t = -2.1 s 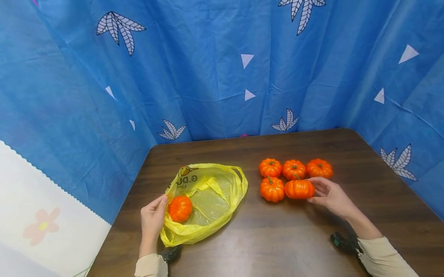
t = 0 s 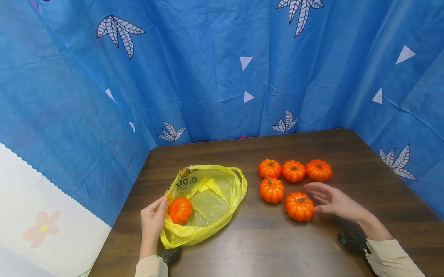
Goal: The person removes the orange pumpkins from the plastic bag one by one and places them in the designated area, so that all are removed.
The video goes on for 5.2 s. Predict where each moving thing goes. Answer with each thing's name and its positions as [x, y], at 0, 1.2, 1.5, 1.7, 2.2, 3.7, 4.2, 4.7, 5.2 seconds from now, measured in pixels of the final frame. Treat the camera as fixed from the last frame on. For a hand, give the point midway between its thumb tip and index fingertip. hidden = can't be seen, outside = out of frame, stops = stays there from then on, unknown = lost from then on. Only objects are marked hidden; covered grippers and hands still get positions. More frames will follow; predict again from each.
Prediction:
small orange pumpkin: [300, 206] [299, 195] stops
right hand: [312, 198] [309, 195] [309, 192] [310, 187] [286, 175] [204, 190] [195, 198] [189, 204] [186, 208]

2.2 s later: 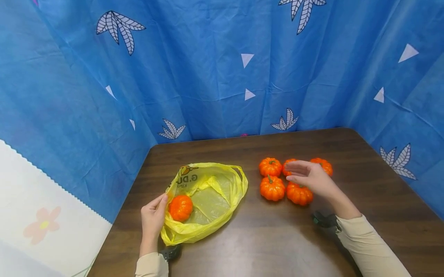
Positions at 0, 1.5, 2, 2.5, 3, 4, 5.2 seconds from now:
right hand: [287, 173] [205, 188] [195, 196] [190, 201] [186, 205] [186, 210] [184, 212]

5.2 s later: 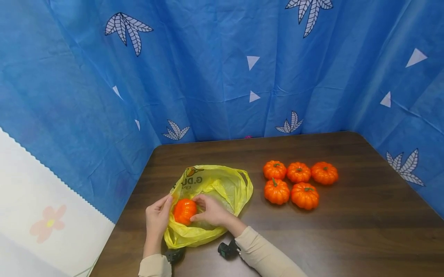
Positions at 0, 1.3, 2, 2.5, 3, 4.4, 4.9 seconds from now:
small orange pumpkin: [185, 212] [189, 210] [205, 193] [210, 191] [215, 188] [223, 183] [227, 184]
right hand: [188, 213] [190, 208] [208, 191] [211, 187] [215, 184] [222, 179] [227, 180]

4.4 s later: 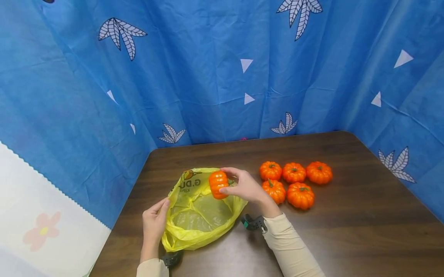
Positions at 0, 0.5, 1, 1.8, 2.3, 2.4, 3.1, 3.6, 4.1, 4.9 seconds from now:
small orange pumpkin: [219, 185] [224, 185] [226, 185] [231, 185] [238, 185] [238, 186] [251, 188] [259, 190] [274, 186] [293, 183]
right hand: [219, 181] [223, 182] [225, 182] [229, 183] [235, 183] [236, 184] [248, 186] [256, 187] [270, 183] [290, 182]

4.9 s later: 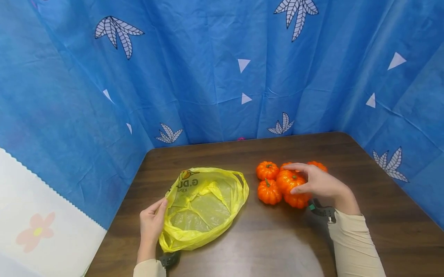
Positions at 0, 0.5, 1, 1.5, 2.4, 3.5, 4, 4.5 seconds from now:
small orange pumpkin: [290, 182] [304, 182] [317, 182] [322, 185] [322, 190] [320, 193] stops
right hand: [287, 182] [301, 180] [315, 180] [320, 182] [318, 189] [316, 191] stops

